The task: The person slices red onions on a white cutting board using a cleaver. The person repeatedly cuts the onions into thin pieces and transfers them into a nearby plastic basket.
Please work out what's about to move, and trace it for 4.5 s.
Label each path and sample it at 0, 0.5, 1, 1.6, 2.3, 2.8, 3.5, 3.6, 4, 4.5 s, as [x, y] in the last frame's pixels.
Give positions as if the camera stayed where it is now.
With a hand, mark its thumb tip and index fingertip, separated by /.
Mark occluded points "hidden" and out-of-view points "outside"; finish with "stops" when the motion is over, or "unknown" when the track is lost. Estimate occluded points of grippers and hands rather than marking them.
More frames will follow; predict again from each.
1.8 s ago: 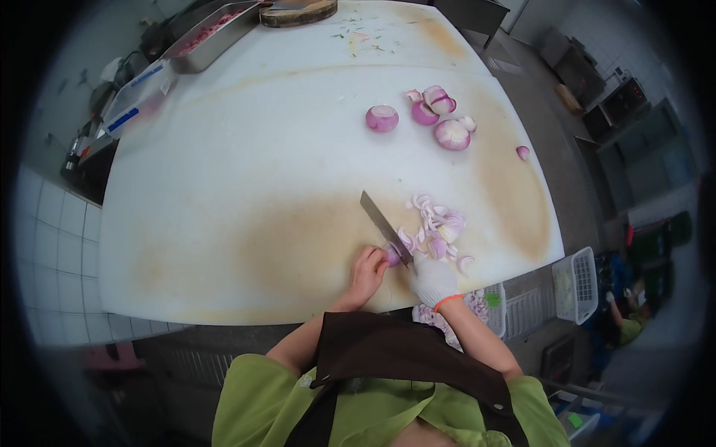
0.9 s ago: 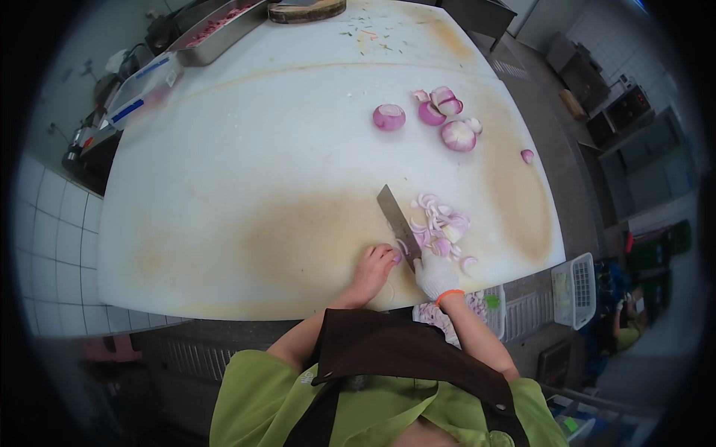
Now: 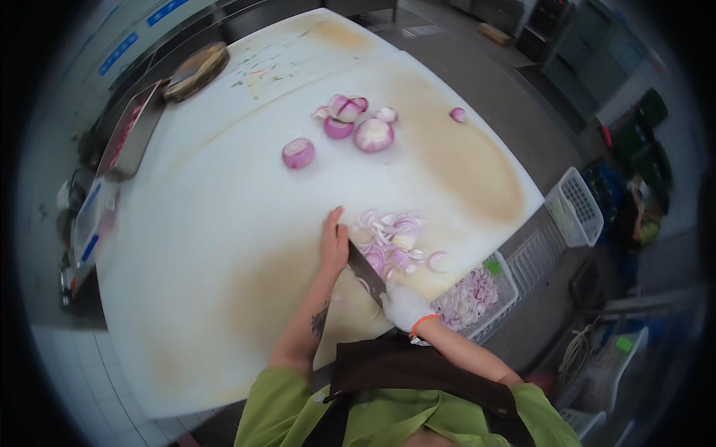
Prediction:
steel cleaver: [366, 269] [459, 283] [474, 342] [528, 333] [441, 254] [447, 248] [387, 258] [385, 257] [391, 240] [390, 249]
pile of onion slices: [392, 242] [492, 266] hidden hidden hidden hidden hidden hidden hidden hidden
large peeled red onion: [374, 135] [374, 135] [374, 135] [374, 135] [382, 136] [387, 237] [392, 268] [392, 268] [392, 268] [361, 268]
left hand: [342, 227]/[340, 213] [478, 235]/[481, 240] [500, 302]/[508, 288] [470, 325]/[488, 300] [379, 158]/[375, 120] [392, 253]/[370, 216] [390, 222]/[382, 195] [390, 226]/[380, 199] [378, 282]/[383, 253] [363, 264]/[348, 246]
right hand: [383, 296]/[390, 293] [458, 315]/[463, 318] [481, 348]/[488, 343] [536, 366]/[540, 360] [458, 297]/[463, 296] [462, 287]/[468, 286] [416, 282]/[418, 281] [411, 285]/[414, 284] [420, 265]/[423, 262] [416, 276]/[423, 274]

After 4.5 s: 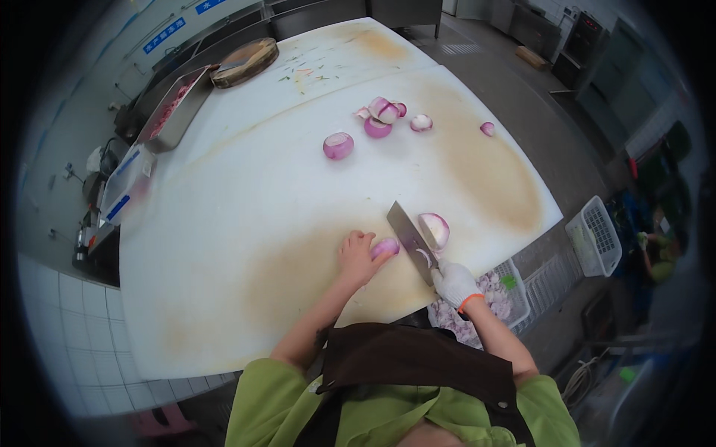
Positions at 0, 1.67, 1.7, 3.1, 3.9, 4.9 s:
steel cleaver: [413, 242] [388, 231] [395, 220] [372, 234] [395, 233] [378, 241]
large peeled red onion: [385, 248] [371, 260] [371, 259] [361, 267] [374, 263] [370, 266]
left hand: [385, 254]/[374, 236] [390, 268]/[385, 248] [390, 267]/[385, 248] [385, 269]/[378, 257] [390, 261]/[389, 254] [387, 261]/[385, 257]
right hand: [434, 271]/[440, 271] [418, 255]/[424, 252] [418, 256]/[425, 252] [406, 267]/[413, 262] [421, 256]/[430, 255] [410, 266]/[419, 265]

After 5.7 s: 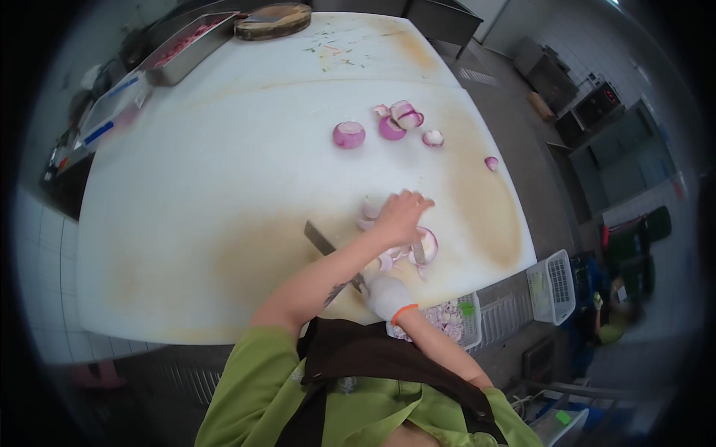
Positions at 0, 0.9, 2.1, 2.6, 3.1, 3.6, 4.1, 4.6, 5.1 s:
steel cleaver: [328, 247] [391, 240] [383, 238] [372, 238] [371, 230] [370, 229] [357, 241] [376, 236] [374, 228]
large red onion half: [424, 246] [364, 251] [369, 256] [367, 255] [364, 256] [363, 258] [360, 263] [371, 252] [368, 256]
left hand: [419, 226]/[429, 205] [361, 265]/[361, 237] [363, 269]/[363, 250] [364, 268]/[363, 250] [363, 270]/[360, 253] [362, 270]/[359, 253] [364, 272]/[359, 257] [367, 264]/[367, 254] [366, 264]/[364, 257]
right hand: [367, 283]/[373, 281] [409, 268]/[415, 267] [401, 270]/[408, 270] [396, 268]/[403, 268] [391, 270]/[398, 267] [390, 271]/[397, 269] [383, 277]/[389, 274] [398, 267]/[407, 268] [392, 270]/[400, 265]

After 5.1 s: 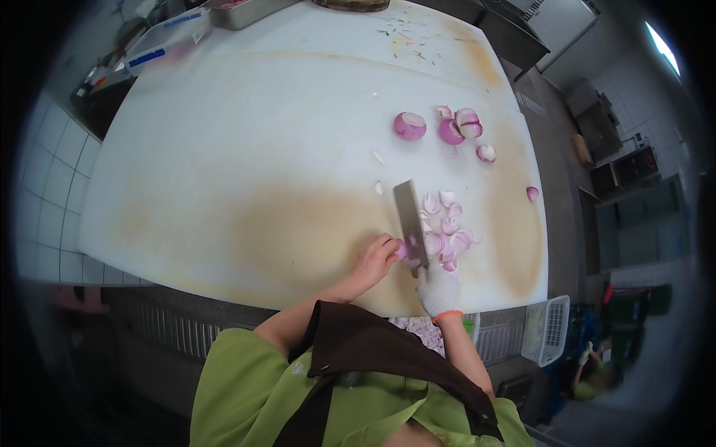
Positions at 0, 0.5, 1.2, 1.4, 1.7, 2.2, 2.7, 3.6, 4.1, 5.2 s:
steel cleaver: [412, 225] [408, 226] [418, 215] [371, 231] [410, 238] [452, 306] [452, 341] [439, 364] [452, 390] [463, 288]
pile of onion slices: [445, 235] [445, 235] [445, 235] [445, 235] [467, 225] [509, 297] hidden hidden hidden hidden
left hand: [394, 257]/[395, 250] [395, 254]/[395, 250] [378, 226]/[377, 219] [354, 171]/[347, 156] [429, 188]/[431, 174] [493, 277]/[493, 283] [466, 318]/[485, 304] [450, 352]/[473, 336] [414, 374]/[447, 359] [410, 142]/[403, 114]
right hand: [419, 270]/[427, 268] [416, 272]/[425, 267] [416, 268]/[423, 264] [385, 270]/[393, 269] [407, 279]/[413, 282] [437, 338]/[437, 342] [434, 372]/[432, 376] [436, 387]/[439, 380] [450, 423]/[455, 415] [457, 326]/[460, 327]

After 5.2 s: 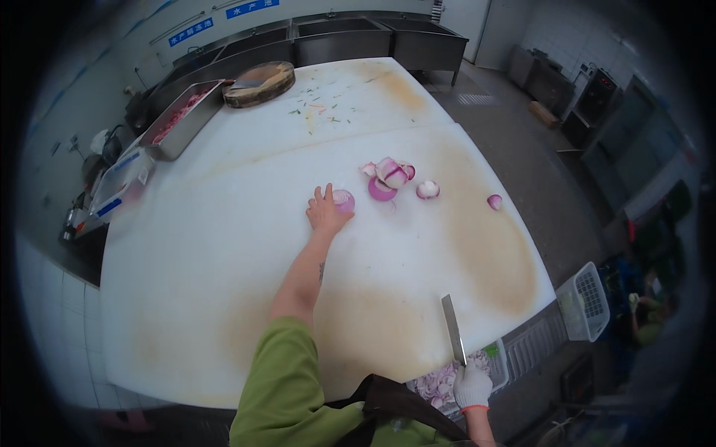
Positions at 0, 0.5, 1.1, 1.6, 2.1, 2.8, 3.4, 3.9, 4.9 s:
steel cleaver: [454, 330] [452, 325] [404, 328] [400, 300] [405, 305] [388, 309] [383, 312] [377, 315] [374, 313]
round purple onion: [341, 202] [388, 314] [390, 327] [390, 327] [385, 337] stops
left hand: [348, 214]/[330, 190] [387, 324]/[392, 292] [397, 304]/[400, 275] [379, 336]/[387, 314] [383, 348]/[381, 329] [382, 348]/[381, 335] stops
right hand: [460, 368]/[466, 367] [459, 362]/[463, 361] [420, 345]/[428, 344] [422, 331]/[423, 330] [425, 341]/[430, 342] [411, 340]/[421, 341] [408, 342]/[418, 341] [406, 343]/[416, 342] [399, 350]/[410, 346]

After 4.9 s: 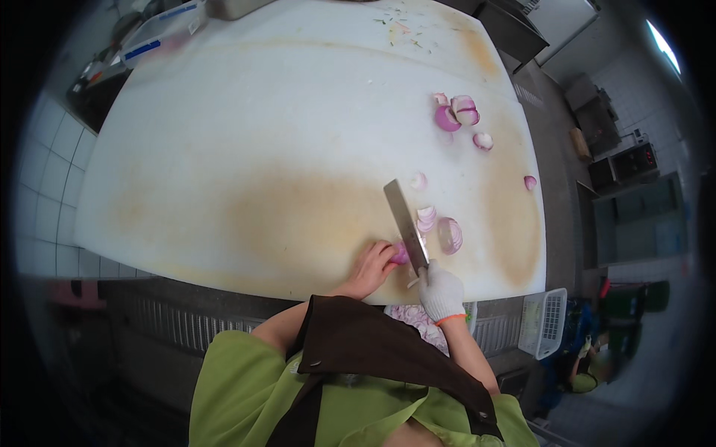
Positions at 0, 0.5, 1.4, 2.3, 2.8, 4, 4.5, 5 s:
steel cleaver: [406, 226] [415, 220] [403, 223] [400, 219] [409, 211] [421, 223] [408, 230] [400, 229]
small red onion half: [450, 236] [450, 236] [450, 236] [450, 236] [450, 236] [383, 248] [389, 253] [390, 250]
left hand: [394, 265]/[396, 252] [403, 255]/[409, 241] [390, 252]/[393, 244] [388, 247]/[389, 247] [396, 197]/[402, 192] [380, 256]/[379, 230] [380, 267]/[381, 247] [381, 265]/[383, 246]
right hand: [418, 270]/[426, 271] [429, 258]/[436, 258] [417, 261]/[425, 262] [410, 262]/[418, 265] [416, 258]/[421, 259] [426, 266]/[432, 267] [422, 266]/[429, 269] [415, 265]/[423, 265]

